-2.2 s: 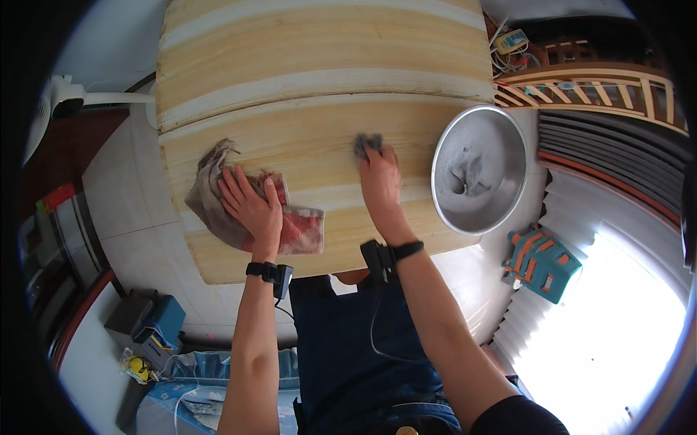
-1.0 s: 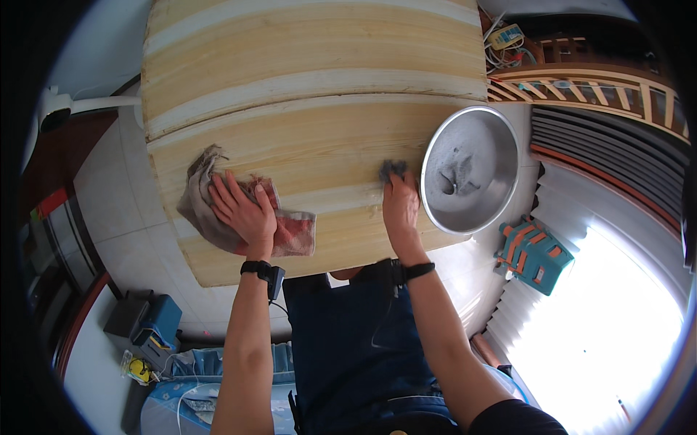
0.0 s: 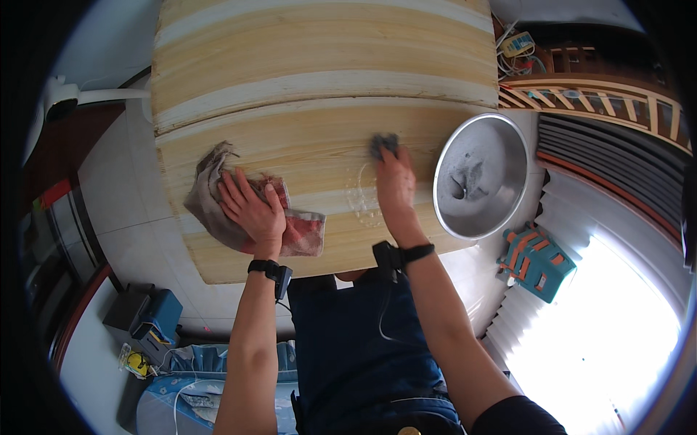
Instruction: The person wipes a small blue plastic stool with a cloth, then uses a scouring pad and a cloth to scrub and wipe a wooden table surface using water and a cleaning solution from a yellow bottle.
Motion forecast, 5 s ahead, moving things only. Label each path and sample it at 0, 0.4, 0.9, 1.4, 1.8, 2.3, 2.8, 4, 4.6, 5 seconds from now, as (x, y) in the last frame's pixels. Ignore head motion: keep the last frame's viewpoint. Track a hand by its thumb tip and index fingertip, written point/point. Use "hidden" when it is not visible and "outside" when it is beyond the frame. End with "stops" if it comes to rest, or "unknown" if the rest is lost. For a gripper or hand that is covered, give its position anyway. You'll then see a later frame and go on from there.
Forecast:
grey scouring pad: (384, 145) (343, 137) (250, 131) (271, 116) (355, 108) (311, 121) (219, 142) (260, 204) (247, 176) (179, 144)
red and grey cloth: (247, 212) (248, 211) (236, 207) (237, 209) (237, 211) (240, 208) (236, 214) (224, 230) (220, 227) (255, 217)
left hand: (270, 184)/(239, 168) (271, 184)/(240, 170) (273, 185)/(243, 170) (276, 185)/(245, 170) (274, 186)/(243, 171) (276, 185)/(246, 170) (281, 187)/(251, 173) (224, 197)/(211, 187) (224, 193)/(211, 184) (249, 208)/(245, 191)
right hand: (380, 167)/(379, 155) (349, 154)/(346, 147) (274, 141)/(270, 135) (293, 129)/(289, 124) (361, 121)/(353, 115) (322, 129)/(313, 127) (240, 146)/(232, 147) (275, 198)/(266, 200) (255, 184)/(247, 180) (190, 151)/(185, 148)

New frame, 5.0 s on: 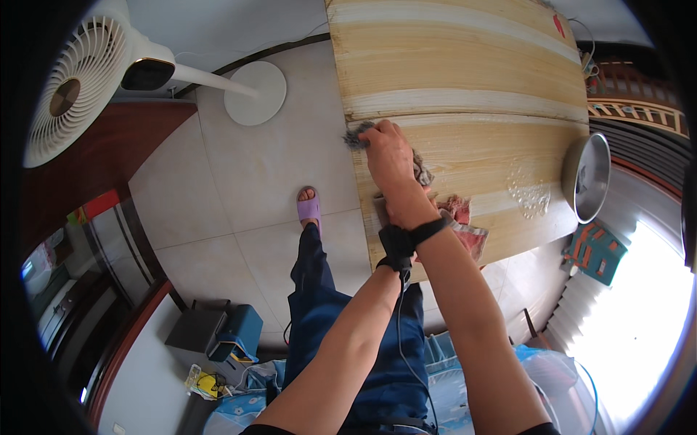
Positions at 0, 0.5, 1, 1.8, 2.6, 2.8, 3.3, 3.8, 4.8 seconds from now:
grey scouring pad: (357, 136) (358, 147) (353, 167) (467, 135) (366, 123) (467, 107) (389, 115) (466, 115) (345, 90)
red and grey cloth: (444, 214) (443, 218) (441, 221) (430, 224) (409, 230) stops
left hand: (434, 206)/(424, 190) (417, 222)/(422, 197) (418, 224)/(417, 197) (401, 205)/(397, 183) (328, 129)/(343, 149) (332, 130)/(344, 150) (329, 132)/(342, 153) (325, 134)/(336, 153) (340, 138)/(353, 152)
right hand: (374, 145)/(366, 141) (369, 155)/(361, 150) (364, 168)/(358, 163) (466, 146)/(462, 139) (395, 128)/(387, 113) (471, 111)/(466, 103) (409, 119)/(400, 111) (477, 118)/(473, 110) (360, 100)/(354, 91)

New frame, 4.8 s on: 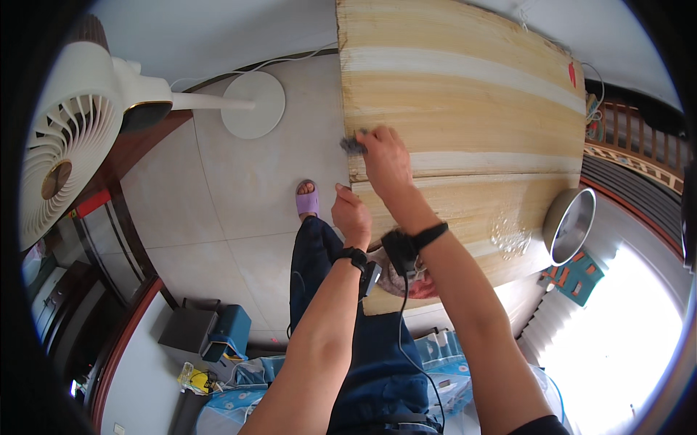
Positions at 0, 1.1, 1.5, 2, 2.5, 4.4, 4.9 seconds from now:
grey scouring pad: (353, 142) (355, 172) (357, 174) (365, 158) (367, 173) (349, 127) (341, 74)
left hand: (343, 183)/(354, 193) (346, 181)/(360, 194) (335, 165)/(361, 162) (342, 172)/(340, 160) (364, 165)/(353, 162) (347, 118)/(343, 121) (336, 67)/(332, 79)
right hand: (368, 154)/(362, 145) (371, 170)/(362, 160) (374, 171)/(366, 163) (367, 164)/(373, 148) (411, 223)/(427, 204) (407, 220)/(426, 202) (405, 220)/(425, 199)

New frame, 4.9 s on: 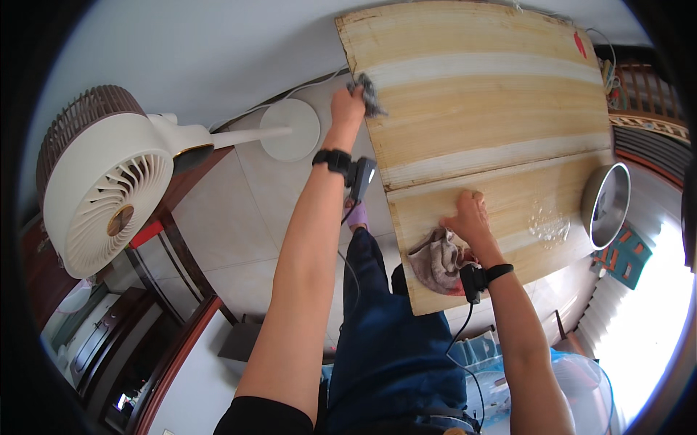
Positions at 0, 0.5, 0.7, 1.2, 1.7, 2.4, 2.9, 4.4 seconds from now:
grey scouring pad: (366, 94) (394, 184) (390, 156) (390, 191) (396, 187) (442, 175) (397, 182) (370, 193)
left hand: (361, 88)/(359, 99) (389, 173)/(381, 179) (387, 147)/(380, 154) (385, 186)/(375, 188) (401, 184)/(386, 176) (431, 172)/(435, 168) (389, 181)/(393, 175) (376, 187)/(363, 188)

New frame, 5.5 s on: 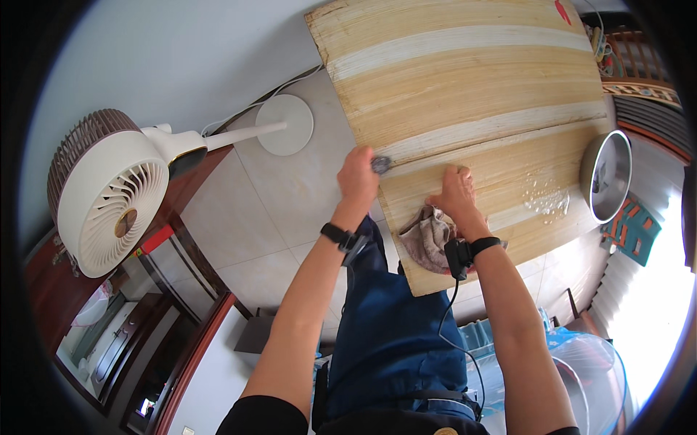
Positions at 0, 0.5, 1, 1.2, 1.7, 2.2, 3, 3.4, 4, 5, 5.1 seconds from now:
grey scouring pad: (380, 164) (340, 89) (341, 132) (340, 118) (358, 134) (361, 152) (340, 142) (345, 154) (335, 175) (369, 179) (360, 147)
left hand: (375, 165)/(373, 159) (345, 83)/(327, 86) (346, 123)/(332, 129) (346, 112)/(329, 114) (364, 126)/(344, 128) (367, 141)/(363, 140) (345, 130)/(339, 133) (349, 142)/(346, 145) (342, 164)/(339, 164) (374, 170)/(356, 172) (367, 145)/(347, 145)
right hand: (431, 202)/(450, 174) (431, 203)/(449, 177) (431, 205)/(449, 180) (432, 203)/(449, 179) (428, 204)/(447, 177) (508, 242)/(518, 249) (507, 251)/(490, 249) (503, 257)/(487, 255) (514, 220)/(519, 217) (461, 174)/(485, 160) (461, 174)/(485, 159)

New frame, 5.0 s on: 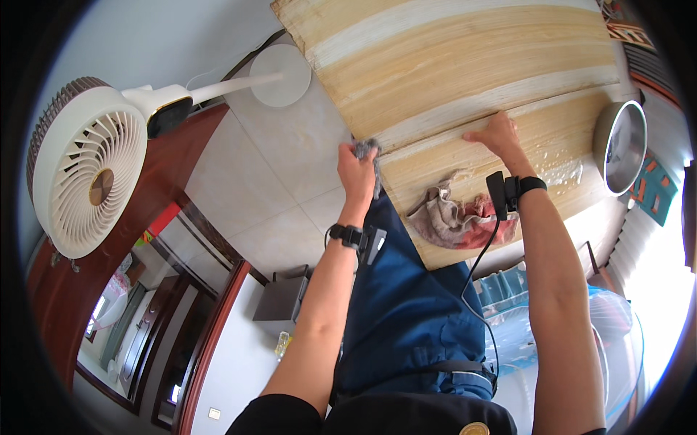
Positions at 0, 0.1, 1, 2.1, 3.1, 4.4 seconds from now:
grey scouring pad: (368, 156) (354, 125) (337, 107) (333, 96) (324, 90) (331, 97)
left hand: (373, 146)/(354, 150) (360, 122)/(340, 125) (338, 93)/(321, 100) (335, 88)/(315, 98) (330, 86)/(322, 92) (338, 89)/(324, 98)

